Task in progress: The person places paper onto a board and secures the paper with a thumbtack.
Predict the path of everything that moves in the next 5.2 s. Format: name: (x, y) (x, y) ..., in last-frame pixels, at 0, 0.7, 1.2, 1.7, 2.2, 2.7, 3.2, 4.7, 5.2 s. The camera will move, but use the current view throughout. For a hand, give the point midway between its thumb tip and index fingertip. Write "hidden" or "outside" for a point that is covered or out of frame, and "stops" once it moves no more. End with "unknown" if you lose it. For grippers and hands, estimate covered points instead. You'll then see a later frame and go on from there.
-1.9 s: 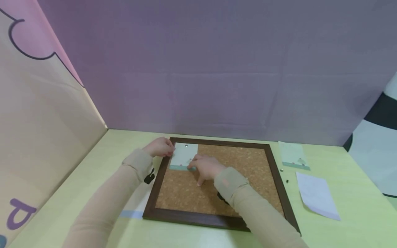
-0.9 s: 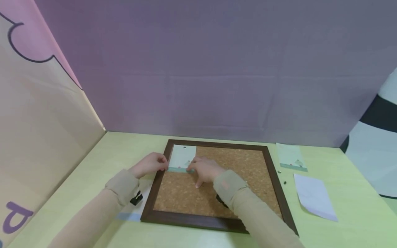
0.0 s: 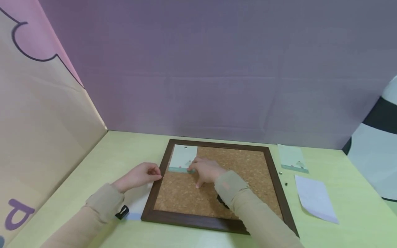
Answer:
left hand: (162, 177) (146, 174) (142, 175) (138, 176) (136, 182) (136, 184) (136, 186) (133, 183) (127, 185)

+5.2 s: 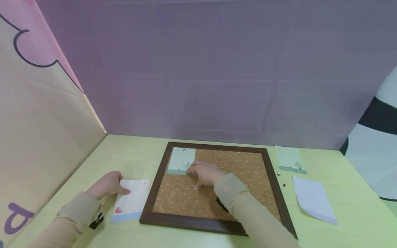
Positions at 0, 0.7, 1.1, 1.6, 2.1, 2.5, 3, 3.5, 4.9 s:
white note paper with blue stripe and red picture: (131, 200) (133, 195) (133, 195) (131, 193) (131, 186) (140, 184) (156, 187) (164, 190) (176, 193)
left hand: (127, 188) (130, 185) (128, 184) (123, 179) (122, 173) (133, 172) (149, 174) (159, 176) (169, 178)

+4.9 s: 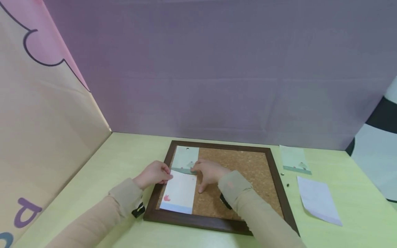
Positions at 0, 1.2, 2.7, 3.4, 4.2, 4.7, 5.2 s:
right hand: (195, 180) (194, 180) (195, 203) stops

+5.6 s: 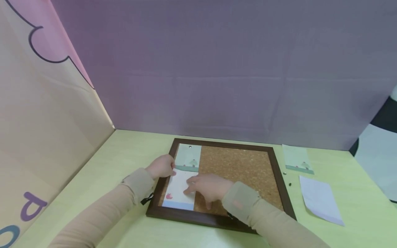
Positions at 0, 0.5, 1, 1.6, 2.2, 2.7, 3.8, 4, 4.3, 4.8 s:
left hand: (175, 173) (172, 169) (169, 164) (162, 172) (145, 172) (129, 176) (126, 190) (126, 193) (126, 195) (120, 197)

